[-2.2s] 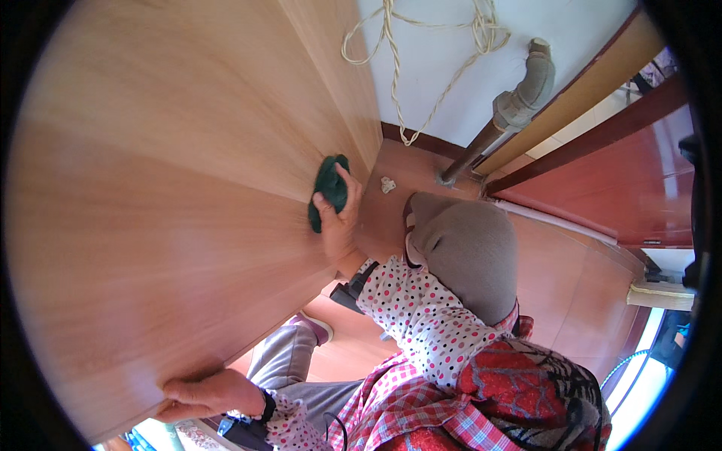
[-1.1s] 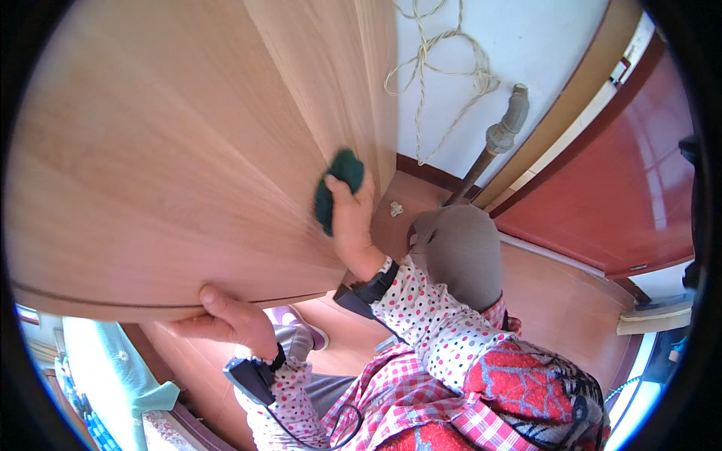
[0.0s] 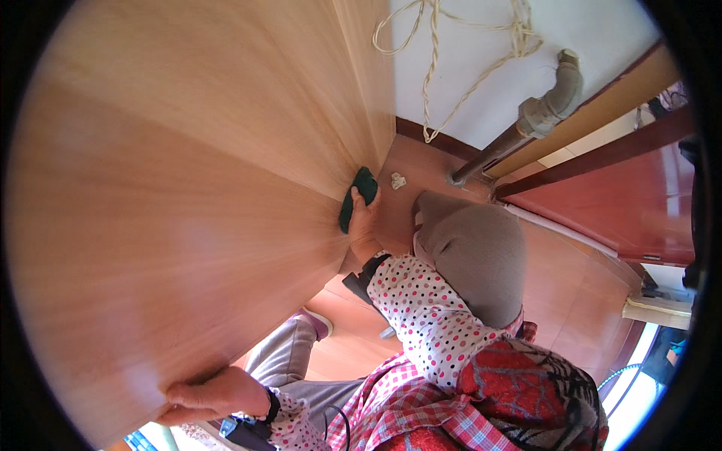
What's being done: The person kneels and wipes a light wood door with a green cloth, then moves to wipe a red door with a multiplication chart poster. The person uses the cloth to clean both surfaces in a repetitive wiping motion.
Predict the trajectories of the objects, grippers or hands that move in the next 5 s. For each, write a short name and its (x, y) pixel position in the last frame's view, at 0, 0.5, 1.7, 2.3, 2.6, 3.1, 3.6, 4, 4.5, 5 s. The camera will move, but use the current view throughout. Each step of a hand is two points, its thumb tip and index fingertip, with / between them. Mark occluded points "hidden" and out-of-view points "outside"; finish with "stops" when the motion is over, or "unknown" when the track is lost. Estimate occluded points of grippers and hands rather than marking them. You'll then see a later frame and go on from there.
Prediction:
dark green cleaning cloth: (358, 198) (349, 257) (210, 241) (350, 214) (356, 241) (354, 198) (108, 297) (168, 356) (126, 370) (259, 276)
left hand: (161, 389)/(137, 390) (134, 425)/(124, 444) (217, 296)/(176, 305) (190, 344)/(166, 350) (162, 405)/(132, 404) (179, 375)/(152, 375) (207, 322)/(171, 325) (213, 309)/(179, 303) (225, 318)/(186, 301) (226, 339)/(175, 294)
right hand: (351, 188)/(366, 177) (349, 241)/(346, 236) (215, 249)/(188, 236) (347, 201)/(357, 193) (354, 227)/(353, 227) (352, 182)/(356, 176) (139, 293)/(93, 307) (174, 353)/(153, 364) (144, 365)/(123, 374) (266, 286)/(243, 284)

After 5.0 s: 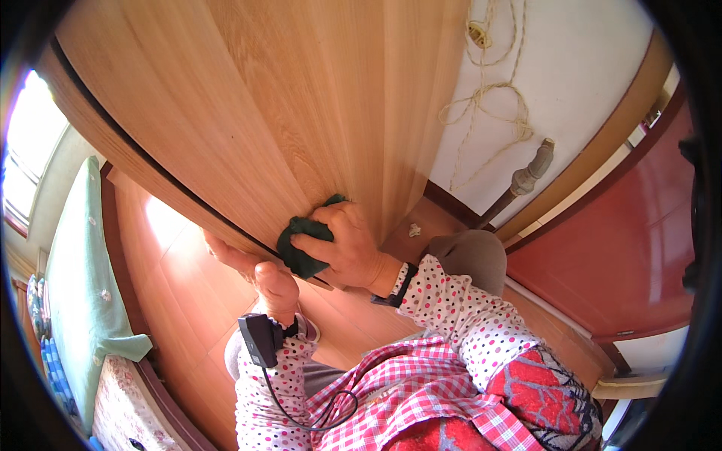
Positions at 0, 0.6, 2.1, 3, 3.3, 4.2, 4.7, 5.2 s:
dark green cleaning cloth: (306, 241) (231, 133) (334, 258) (326, 319) (320, 318) (364, 84) (331, 134) (401, 73)
left hand: (259, 273)/(199, 217) (256, 281)/(208, 223) (241, 253)/(182, 208) unknown
right hand: (301, 260)/(290, 239) (221, 169)/(240, 112) (326, 248)/(334, 243) (329, 306)/(325, 303) (333, 302)/(326, 300) (354, 86)/(386, 68) (330, 149)/(351, 113) (395, 63)/(416, 55)

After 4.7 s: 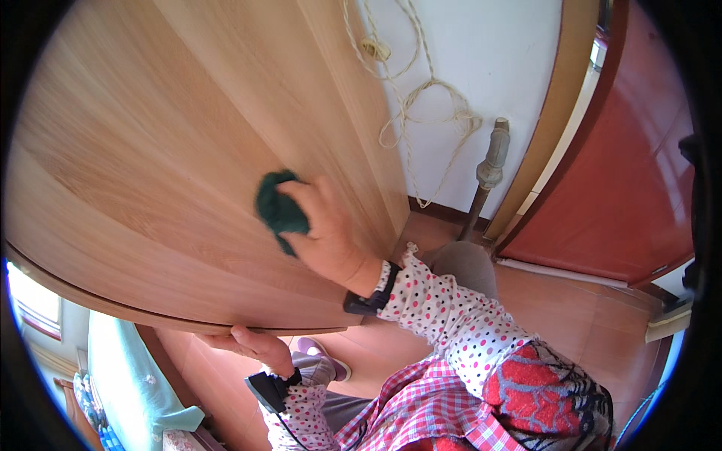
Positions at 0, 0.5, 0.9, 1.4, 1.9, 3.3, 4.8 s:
dark green cleaning cloth: (281, 210) (337, 104) (300, 98) (172, 260) (169, 198) (89, 179) (191, 233)
left hand: (229, 330)/(188, 321) (236, 332)/(196, 324) (249, 329)/(206, 315) (256, 316)/(215, 307) (255, 315)/(214, 311) (291, 340)/(272, 317) (275, 301)/(249, 285)
right hand: (288, 222)/(291, 182) (327, 96)/(347, 77) (280, 104)/(300, 77) (191, 280)/(159, 246) (190, 210)/(162, 185) (113, 171)/(94, 142) (202, 247)/(171, 198)

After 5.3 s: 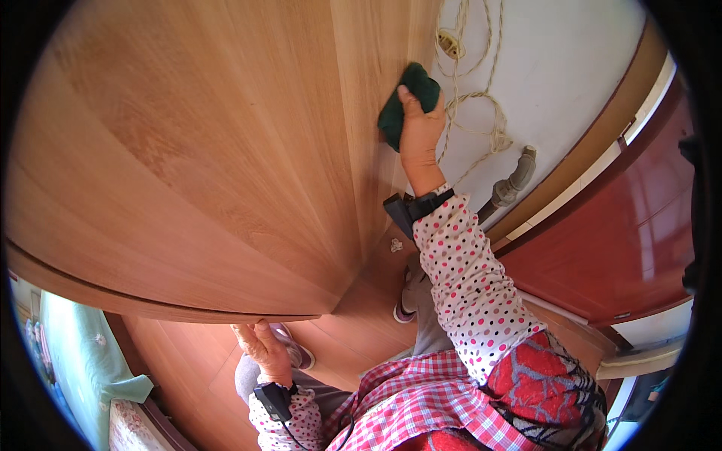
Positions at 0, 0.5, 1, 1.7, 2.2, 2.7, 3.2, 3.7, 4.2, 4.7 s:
dark green cleaning cloth: (406, 104) (385, 132) (252, 246) (400, 124) (355, 159) (277, 249) (380, 155) (390, 169) (291, 277) (353, 214)
left hand: (258, 320)/(236, 302) (263, 302)/(238, 283) (274, 296)/(261, 277) (244, 326)/(223, 308) (258, 291)/(235, 269) (262, 282)/(240, 260) (241, 317)/(221, 298) (246, 312)/(227, 293) (261, 299)/(238, 274) (263, 322)/(214, 300)
right hand: (398, 89)/(412, 80) (376, 118)/(389, 107) (251, 269)/(239, 219) (395, 111)/(405, 102) (344, 160)/(366, 136) (278, 264)/(271, 224) (370, 154)/(387, 131) (385, 159)/(395, 148) (289, 293)/(292, 254) (346, 217)/(362, 188)

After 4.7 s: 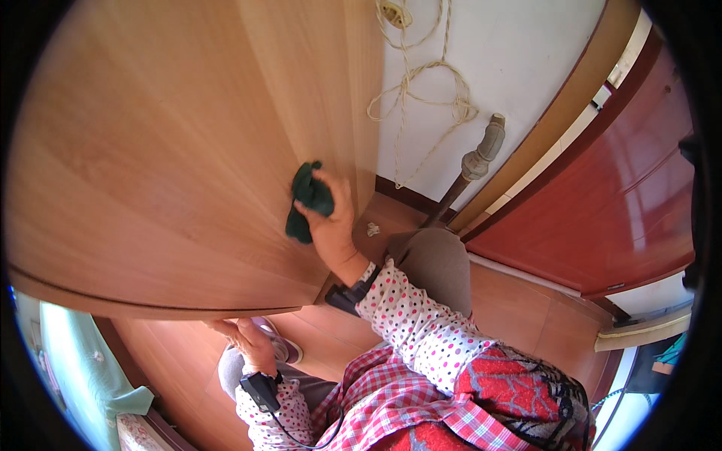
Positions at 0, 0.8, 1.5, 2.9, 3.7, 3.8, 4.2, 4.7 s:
dark green cleaning cloth: (308, 202) (339, 173) (265, 279) (290, 247) (329, 206) (336, 197) (335, 217) (305, 276)
left hand: (240, 317)/(196, 302) (223, 333)/(186, 330) (228, 331)/(188, 307) (231, 317)/(189, 295) (210, 351)/(172, 333) (203, 365)/(164, 352) (189, 388)/(159, 380) (243, 312)/(204, 291)
right hand: (302, 205)/(313, 175) (331, 162)/(341, 150) (267, 290)/(260, 264) (283, 257)/(293, 227) (321, 203)/(335, 183) (331, 189)/(342, 172) (331, 209)/(339, 196) (301, 265)/(311, 252)

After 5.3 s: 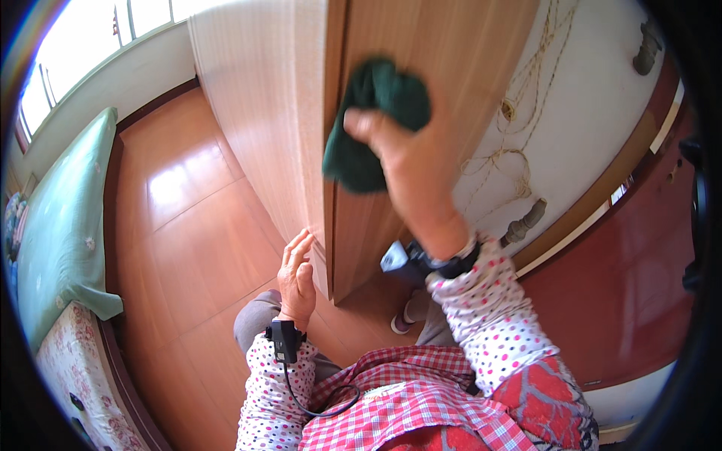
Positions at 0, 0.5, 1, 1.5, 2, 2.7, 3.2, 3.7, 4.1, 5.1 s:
dark green cleaning cloth: (373, 124) (364, 79) (330, 275) (337, 306) (347, 303) (348, 306) (415, 282) (473, 314) (480, 313) (561, 412)
left hand: (307, 260)/(313, 236) (303, 262)/(309, 248) (295, 272)/(305, 267) (332, 298)/(326, 273) (340, 299)/(340, 287) (346, 301)/(347, 296) (420, 265)/(414, 262) (468, 299)/(471, 288) (481, 289)/(485, 282) (556, 281)/(548, 268)
right hand: (352, 115)/(377, 94) (348, 92)/(370, 53) (320, 271)/(328, 255) (326, 290)/(318, 285) (342, 292)/(340, 284) (353, 291)/(341, 286) (439, 270)/(419, 264) (489, 308)/(477, 300) (494, 315)/(482, 305) (564, 420)/(566, 403)

